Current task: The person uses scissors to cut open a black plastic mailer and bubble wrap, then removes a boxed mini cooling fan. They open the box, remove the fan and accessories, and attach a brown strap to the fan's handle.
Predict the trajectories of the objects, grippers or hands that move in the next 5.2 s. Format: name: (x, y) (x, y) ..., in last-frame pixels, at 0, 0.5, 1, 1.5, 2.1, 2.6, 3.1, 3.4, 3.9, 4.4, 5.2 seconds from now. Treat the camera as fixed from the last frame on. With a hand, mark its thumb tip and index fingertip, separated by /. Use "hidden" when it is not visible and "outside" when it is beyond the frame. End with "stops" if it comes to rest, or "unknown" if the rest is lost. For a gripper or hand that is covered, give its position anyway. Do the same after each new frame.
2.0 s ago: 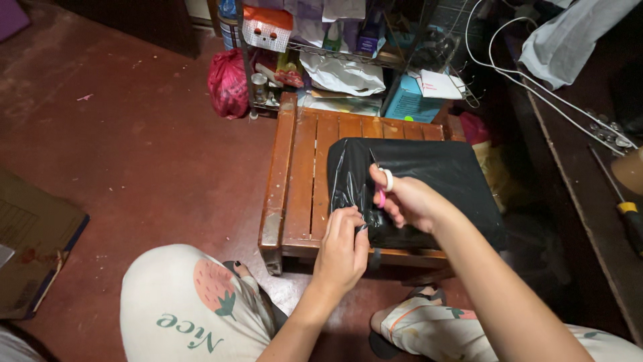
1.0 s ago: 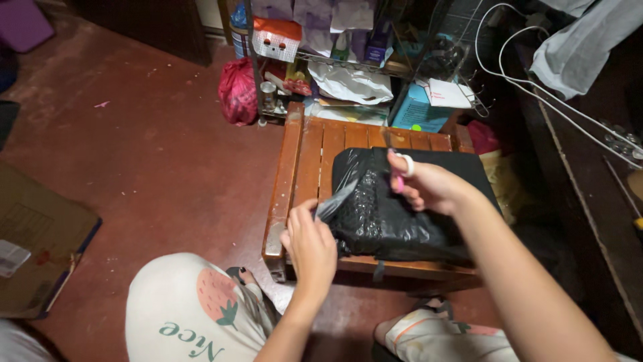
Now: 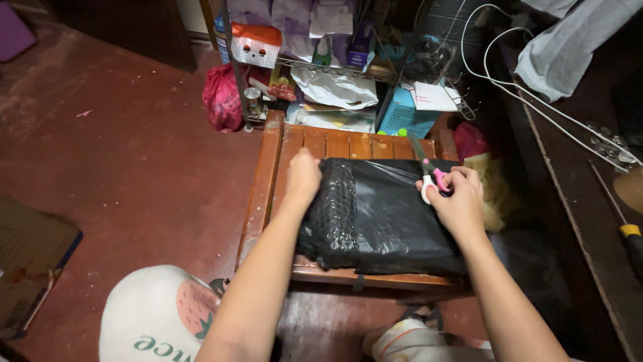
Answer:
pink and white scissors: (428, 169) (473, 182) (471, 196) (454, 203) (436, 210) (439, 227) stops
black plastic mailer: (390, 215) (395, 217) (381, 194) (367, 164) (379, 166) (385, 164) (414, 155) (436, 158) (465, 138) (439, 149) (409, 156)
black bubble wrap: (337, 209) (332, 218) (357, 202) (395, 143) (410, 130) (416, 123) (464, 53) (509, 69) hidden hidden hidden
mini cooling fan box: hidden hidden hidden (384, 110) (397, 104) (408, 106) hidden hidden hidden hidden hidden
left hand: (314, 159)/(310, 158) (322, 181)/(318, 175) (327, 139)/(332, 143) (327, 69)/(335, 71) (335, 73)/(337, 78) (345, 74)/(342, 78) (339, 79)/(356, 86) (343, 137)/(340, 156) (354, 132)/(358, 138) (324, 124)/(323, 126) (275, 89)/(286, 94)
right hand: (427, 189)/(446, 192) (459, 193)/(465, 201) (460, 191)/(456, 200) (400, 177)/(389, 175) (438, 218)/(455, 216) (461, 113)/(471, 104) (423, 105)/(463, 52) (471, 110)/(482, 82) (560, 113)/(542, 100) (510, 135)/(494, 114) (474, 149)/(464, 121)

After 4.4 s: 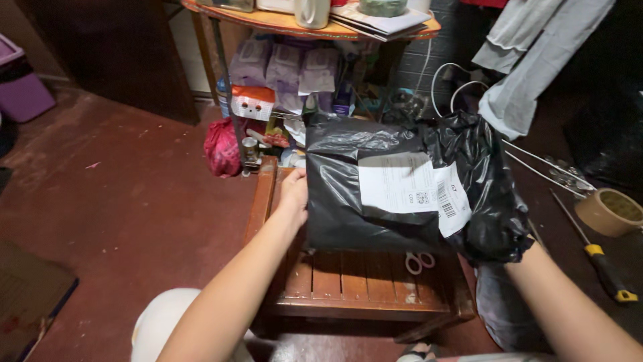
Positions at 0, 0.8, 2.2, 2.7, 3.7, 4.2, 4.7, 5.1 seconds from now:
pink and white scissors: (418, 259) (418, 259) (418, 259) (418, 259) (415, 253) (420, 256) (466, 248) (492, 282)
black plastic mailer: (412, 188) (386, 194) (319, 218) (309, 236) stops
black bubble wrap: hidden hidden (401, 167) (341, 208) (347, 220) (351, 223) (358, 225) (360, 233)
left hand: (317, 171)/(317, 173) (275, 142)/(284, 146) (283, 217)/(271, 203) (277, 206)/(265, 192) (357, 211)/(332, 188) (350, 200)/(339, 198) (350, 189)/(342, 191) (356, 199)/(347, 196)
right hand: (471, 176)/(458, 158) (445, 188)/(436, 165) (468, 174)/(453, 175) (391, 210)/(371, 214) (414, 273)/(433, 270) (422, 266)/(435, 267) (492, 263)/(481, 267) (514, 292)/(511, 300)

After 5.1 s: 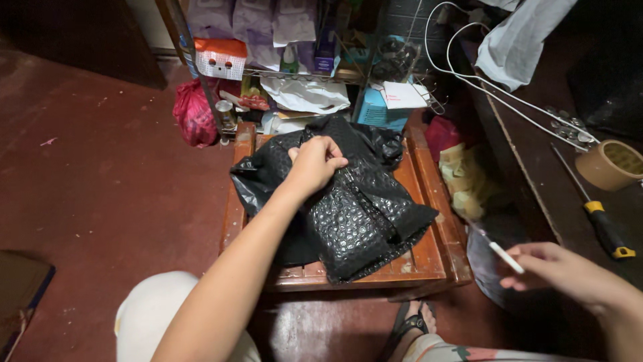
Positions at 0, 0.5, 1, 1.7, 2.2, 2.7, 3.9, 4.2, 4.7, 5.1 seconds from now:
pink and white scissors: (492, 244) (395, 211) (376, 213) (373, 213) (372, 215) (378, 220) (359, 207) (356, 202) (349, 193) (347, 187)
left hand: (346, 165)/(336, 162) (353, 208)/(330, 167) (351, 211)/(328, 172) (354, 208)/(330, 158) (353, 195)/(340, 160) (341, 185)/(341, 148) (337, 182)/(338, 150) (336, 184)/(338, 152) (334, 185)/(335, 149) (330, 186)/(330, 145)
right hand: (512, 250)/(507, 257) (409, 228)/(406, 245) (394, 215)/(402, 245) (388, 234)/(405, 244) (383, 239)/(412, 238) (399, 227)/(409, 255) (379, 211)/(394, 239) (377, 205)/(391, 234) (369, 198)/(384, 224) (365, 193)/(382, 216)

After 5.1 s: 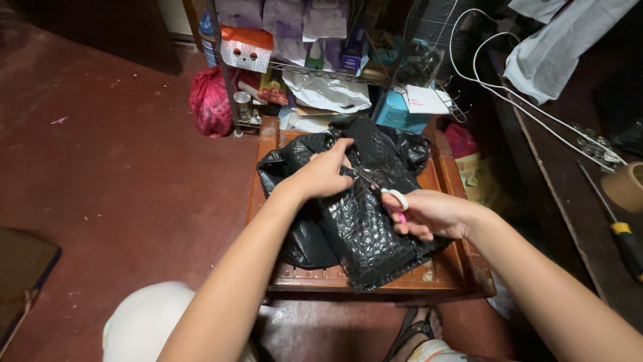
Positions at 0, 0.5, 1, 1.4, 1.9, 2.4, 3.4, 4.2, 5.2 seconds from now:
pink and white scissors: (380, 189) (432, 176) (447, 213) hidden hidden hidden hidden hidden (458, 226)
black bubble wrap: (369, 208) (373, 213) (358, 213) (360, 221) (348, 224) (346, 222) (358, 224) (368, 218) (360, 226)
mini cooling fan box: hidden (348, 199) (348, 199) (348, 199) (348, 199) (348, 199) (356, 193) (363, 188) (399, 141)
left hand: (348, 184)/(349, 141) (332, 175)/(319, 182) (292, 237)/(287, 197) (331, 204)/(301, 189) (287, 238)/(282, 186) (276, 183)/(278, 177) (325, 207)/(304, 203) (326, 194)/(325, 196) (323, 183)/(317, 131)
right hand: (386, 194)/(401, 219) (437, 193)/(444, 213) (446, 220)/(454, 225) (444, 199)/(449, 198) (393, 208)/(413, 181) (441, 206)/(442, 204) (400, 172)/(405, 161) (445, 157)/(453, 136) (442, 154)/(429, 136)

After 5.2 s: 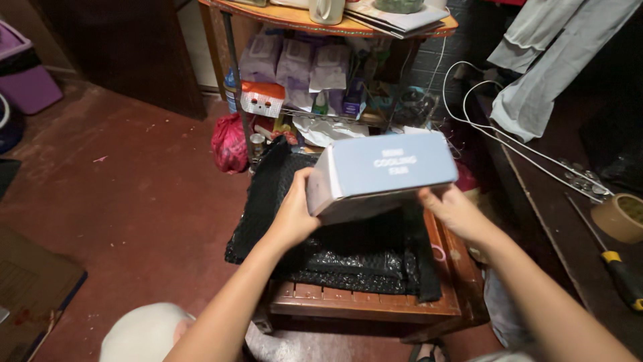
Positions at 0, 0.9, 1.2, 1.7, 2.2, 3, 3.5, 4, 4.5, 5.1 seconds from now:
mini cooling fan box: (382, 179) (374, 184) (379, 184) (371, 175) (375, 184) (359, 182) (360, 183) (352, 178) stops
white mini fan in plastic bag: hidden hidden hidden (375, 163) (381, 168) (362, 156) (368, 155) (355, 146) (359, 144) (365, 135)
left hand: (321, 217)/(316, 172) (356, 202)/(306, 136) (356, 201)/(311, 138) (351, 197)/(303, 134) (375, 197)/(325, 144) (306, 144)/(308, 115) (292, 168)/(301, 143) (333, 170)/(305, 124) (342, 174)/(308, 120) (341, 130)/(323, 110)
right hand: (422, 190)/(414, 176) (425, 192)/(433, 166) (446, 164)/(442, 156) (428, 111)/(425, 101) (390, 122)/(402, 134) (414, 138)/(408, 110) (436, 152)/(423, 131) (383, 144)/(384, 120) (375, 91)/(372, 86) (355, 60)/(356, 54)

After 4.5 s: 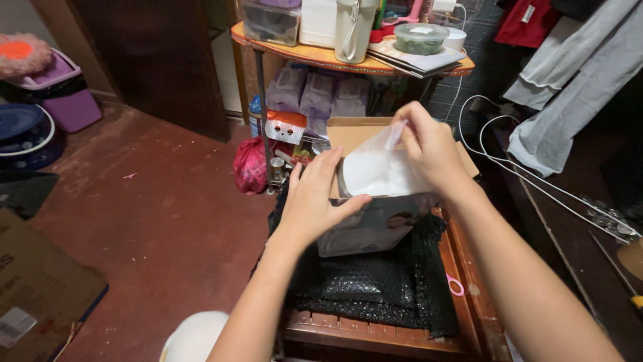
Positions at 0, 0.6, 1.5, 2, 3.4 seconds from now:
mini cooling fan box: (380, 206) (376, 203) (372, 197) (369, 196) (368, 205)
white mini fan in plastic bag: (384, 173) (390, 165) (371, 158) (369, 154) (371, 143)
left hand: (367, 201)/(337, 148) (368, 159)/(351, 140) (343, 130)/(341, 130) (335, 129)/(336, 128) (366, 195)/(332, 122)
right hand: (401, 125)/(398, 120) (384, 96)/(385, 91) (386, 144)/(382, 132) (402, 148)/(394, 142) (394, 130)/(393, 130)

